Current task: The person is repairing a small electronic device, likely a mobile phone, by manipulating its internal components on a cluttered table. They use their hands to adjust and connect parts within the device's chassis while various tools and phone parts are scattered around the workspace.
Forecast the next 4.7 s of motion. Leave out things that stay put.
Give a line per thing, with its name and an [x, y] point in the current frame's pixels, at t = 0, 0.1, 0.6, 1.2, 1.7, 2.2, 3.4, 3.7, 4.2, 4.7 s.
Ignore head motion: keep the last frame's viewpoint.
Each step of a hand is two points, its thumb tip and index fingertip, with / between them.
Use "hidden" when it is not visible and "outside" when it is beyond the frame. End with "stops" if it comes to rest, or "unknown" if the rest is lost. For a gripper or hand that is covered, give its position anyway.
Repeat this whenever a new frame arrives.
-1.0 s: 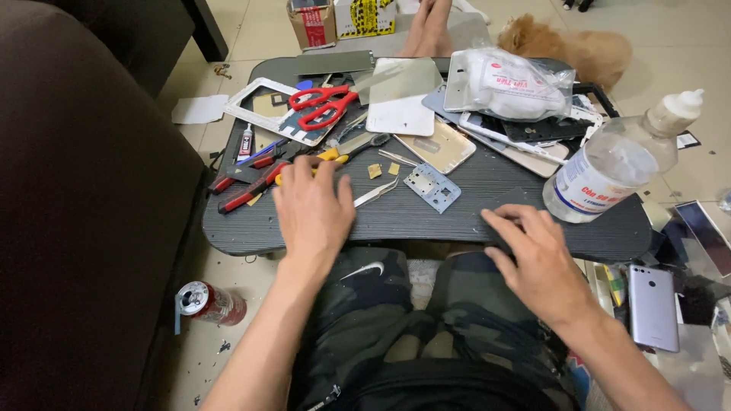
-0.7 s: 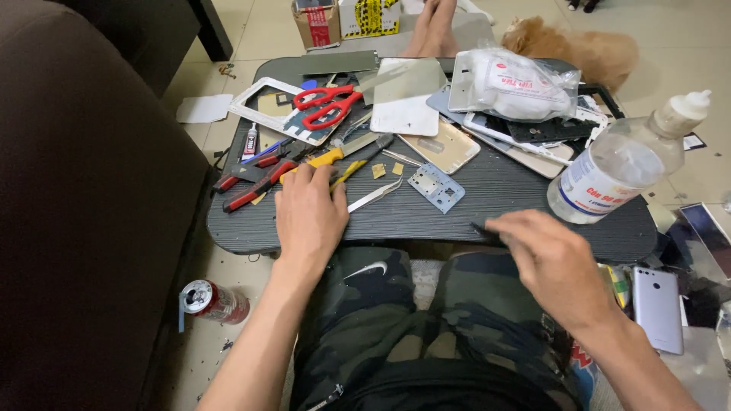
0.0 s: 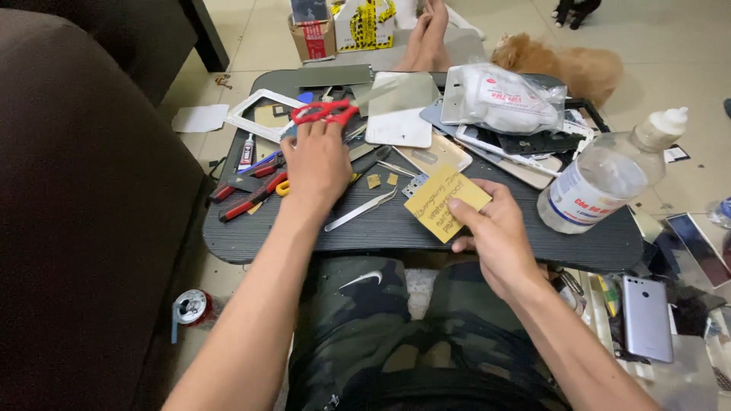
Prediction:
red-handled scissors: [343, 110] [345, 125] [354, 148] [350, 157] stops
sandpaper sheet with yellow back: [447, 202] [446, 199] [454, 184] [455, 175] [493, 195] [489, 187] hidden hidden hidden hidden
blue-gray phone chassis plate: [415, 185] [415, 185] [415, 185] [415, 185] [415, 185] [432, 200] [433, 199] [432, 198] [430, 197] [427, 184]
small sandpaper scrap: hidden hidden hidden hidden hidden [370, 200] [420, 184] [413, 177] [409, 176] [416, 171]
left hand: [343, 149]/[337, 132] [351, 151]/[343, 142] [339, 165]/[326, 147] [287, 162]/[277, 151] [258, 172]/[248, 163] [376, 209]/[378, 191] [413, 200]/[424, 195] [407, 191]/[419, 182] [405, 191]/[415, 185] [405, 191]/[421, 174]
right hand: [452, 202]/[468, 186] [455, 200]/[462, 189] [456, 191]/[456, 171] [468, 185]/[461, 178] [483, 197]/[513, 168] [438, 210]/[466, 194] [425, 207]/[426, 211] [424, 205]/[425, 215] [423, 206]/[426, 217] [439, 199]/[441, 207]

